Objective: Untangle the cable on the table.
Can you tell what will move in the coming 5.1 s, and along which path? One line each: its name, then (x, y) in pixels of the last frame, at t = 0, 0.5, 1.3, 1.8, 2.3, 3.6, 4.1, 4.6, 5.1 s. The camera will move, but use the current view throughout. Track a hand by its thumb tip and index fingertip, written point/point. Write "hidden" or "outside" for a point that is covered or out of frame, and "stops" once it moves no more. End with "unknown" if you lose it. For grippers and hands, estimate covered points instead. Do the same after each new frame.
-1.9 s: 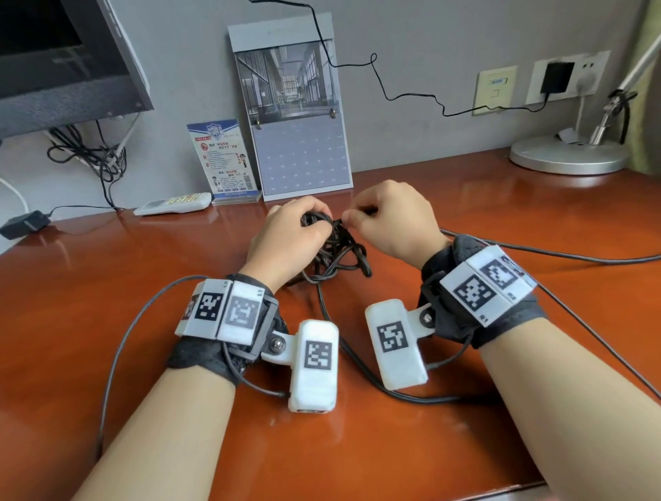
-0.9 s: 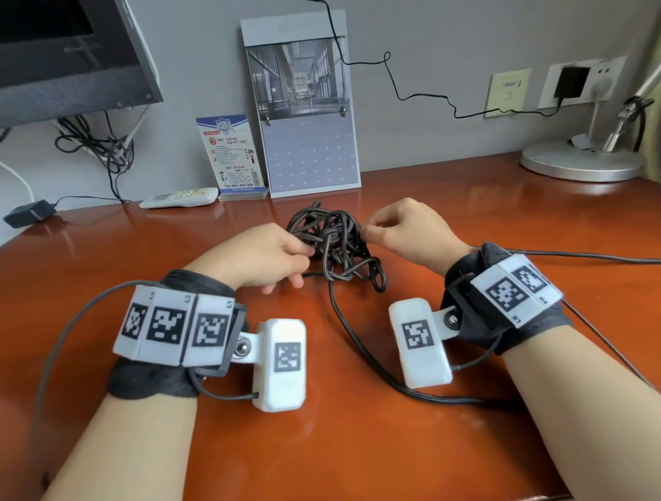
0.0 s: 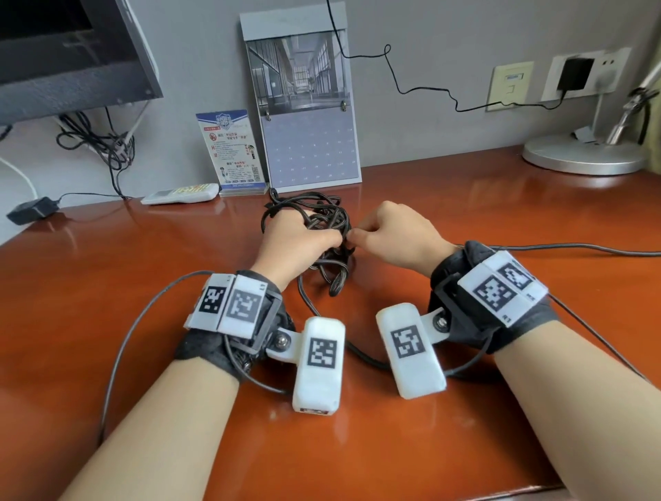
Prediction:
tangled black cable: (322, 229) (296, 228) (281, 199) (290, 198) (289, 211) (338, 200) (339, 234) (340, 244) (326, 237)
left hand: (342, 235)/(334, 235) (300, 226)/(300, 220) (263, 187)/(272, 189) (258, 194)/(284, 198) (261, 205)/(290, 201) (314, 231)/(308, 185) (327, 198)/(314, 168) (333, 209)/(339, 179) (277, 218)/(294, 189)
right hand: (346, 227)/(361, 248) (382, 190)/(387, 212) (319, 305)/(334, 316) (403, 216)/(407, 224) (400, 200)/(398, 209) (389, 213)/(370, 201) (353, 175)/(366, 176) (345, 206)/(337, 198) (374, 183)/(373, 173)

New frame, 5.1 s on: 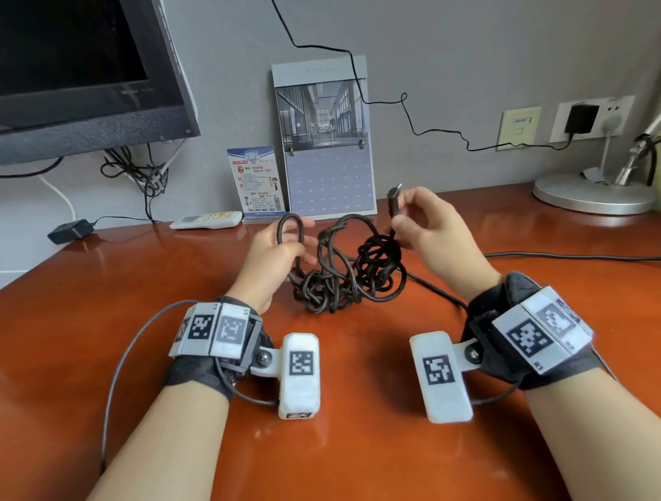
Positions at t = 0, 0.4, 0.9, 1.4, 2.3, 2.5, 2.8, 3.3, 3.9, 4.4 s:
tangled black cable: (346, 269) (351, 283) (325, 268) (330, 271) (353, 262) (353, 262) (348, 261) (335, 265) (338, 250) (332, 257)
left hand: (301, 249)/(318, 223) (362, 241)/(345, 205) (293, 229)/(310, 217) (316, 236)/(320, 222) (327, 226)/(319, 229) (327, 224)/(320, 228) (339, 240)/(320, 233) (300, 225)/(292, 236) (355, 279)/(331, 247) (313, 251)/(317, 243)
right hand: (392, 220)/(393, 212) (382, 228)/(385, 222) (366, 253)/(352, 257) (353, 243)/(353, 262) (366, 240)/(362, 245) (354, 239)/(364, 250) (350, 254)/(355, 252) (357, 251)/(357, 278) (349, 250)/(358, 269) (345, 266)/(377, 280)

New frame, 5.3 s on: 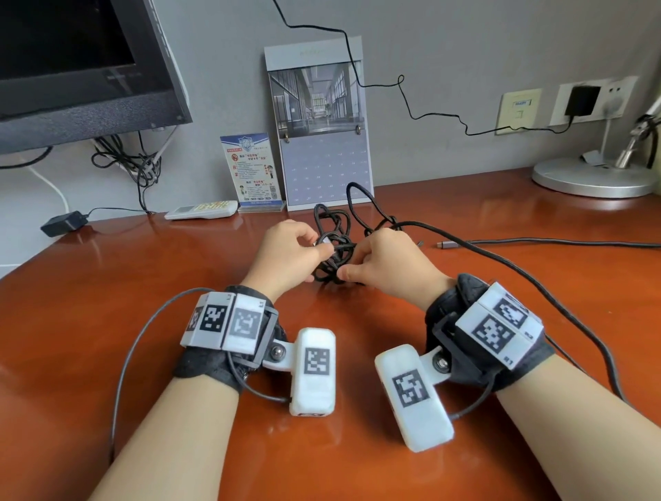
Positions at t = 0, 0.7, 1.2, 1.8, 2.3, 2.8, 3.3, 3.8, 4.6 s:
tangled black cable: (337, 246) (341, 256) (337, 250) (339, 253) (340, 249) (346, 250) (352, 245) (340, 245) (339, 250)
left hand: (331, 239)/(319, 248) (327, 241)/(330, 252) (321, 239)/(329, 241) (321, 227)/(325, 222) (341, 239)/(332, 238) (331, 242)/(339, 226) (331, 228)/(336, 226) (306, 223)/(317, 219) (314, 212)/(304, 207)
right hand: (334, 266)/(350, 275) (362, 236)/(365, 249) (350, 251)/(344, 253) (345, 240)/(348, 247) (349, 240)/(367, 256) (356, 238)/(376, 257) (367, 229)/(388, 251) (359, 231)/(349, 230) (440, 168)/(436, 189)

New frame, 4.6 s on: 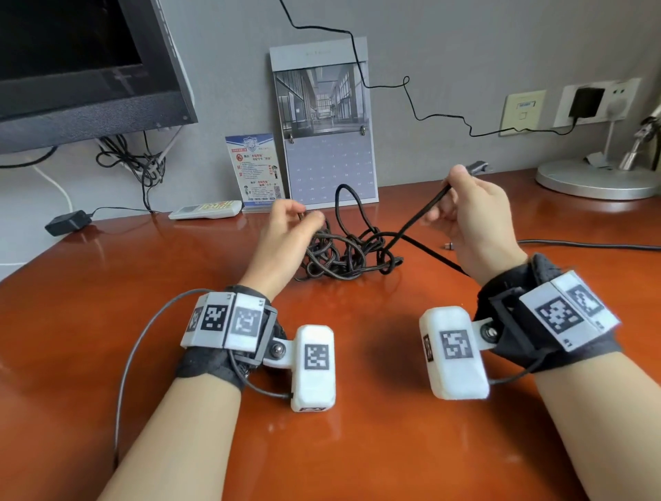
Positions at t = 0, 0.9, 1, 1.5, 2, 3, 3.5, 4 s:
left hand: (322, 213)/(311, 208) (325, 271)/(331, 258) (323, 270)/(330, 256) (326, 267)/(334, 232) (328, 262)/(340, 249) (337, 262)/(336, 259) (330, 263)/(330, 260) (338, 248)/(335, 249)
right hand: (448, 169)/(445, 190) (396, 247)/(390, 250) (384, 261)/(381, 264) (444, 243)/(443, 258) (403, 271)/(383, 262) (388, 268)/(380, 262) (447, 242)/(456, 220) (378, 238)/(365, 246)

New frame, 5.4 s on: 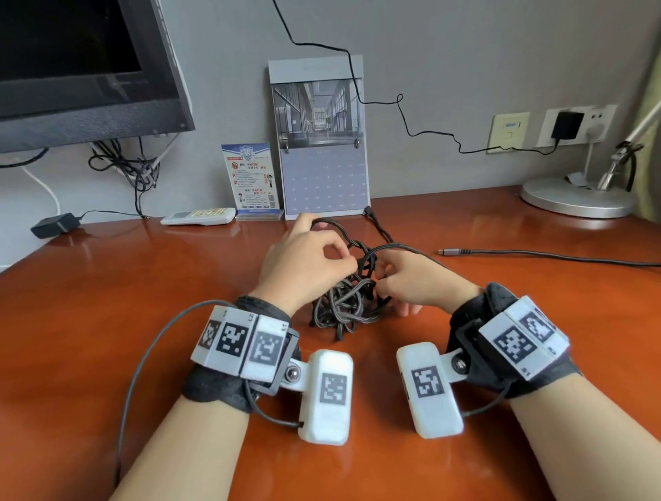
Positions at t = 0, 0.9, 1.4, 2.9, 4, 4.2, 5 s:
tangled black cable: (349, 292) (411, 318) (416, 317) (395, 316) (379, 310) (369, 302) (358, 295)
left hand: (352, 255)/(352, 255) (432, 243)/(420, 244) (383, 250)/(383, 234) (344, 273)/(372, 275) (340, 275)/(359, 264) (333, 277)/(348, 266) (331, 276)/(341, 269)
right hand: (379, 287)/(375, 280) (423, 281)/(424, 271) (485, 278)/(462, 281) (484, 231)/(577, 237) (458, 146)/(429, 145) (497, 150)/(493, 87) (370, 276)/(364, 279)

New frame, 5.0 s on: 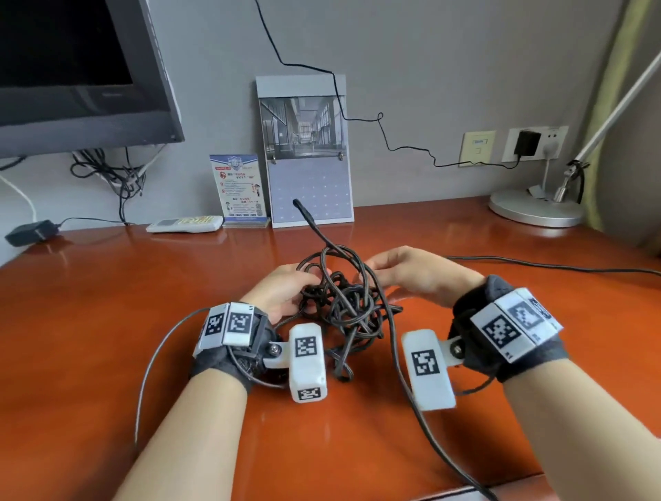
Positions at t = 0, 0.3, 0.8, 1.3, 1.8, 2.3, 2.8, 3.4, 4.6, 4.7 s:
tangled black cable: (346, 300) (346, 293) (339, 286) (344, 298) (349, 297) (346, 300) (351, 305) (351, 304) (334, 310) (325, 299)
left hand: (321, 282)/(330, 276) (310, 284)/(322, 268) (295, 276)/(302, 261) (313, 281)/(320, 270) (308, 287)/(322, 271) (312, 284)/(322, 268) (319, 289)/(331, 283) (322, 259)/(337, 250) (311, 266)/(326, 256) (303, 260)/(315, 250)
right hand: (358, 282)/(352, 285) (378, 281)/(366, 282) (430, 275)/(418, 278) (371, 284)/(337, 260) (408, 250)/(395, 261) (419, 261)/(415, 245) (357, 298)/(331, 282) (368, 275)/(362, 266) (399, 271)/(392, 278) (398, 290)/(386, 300)

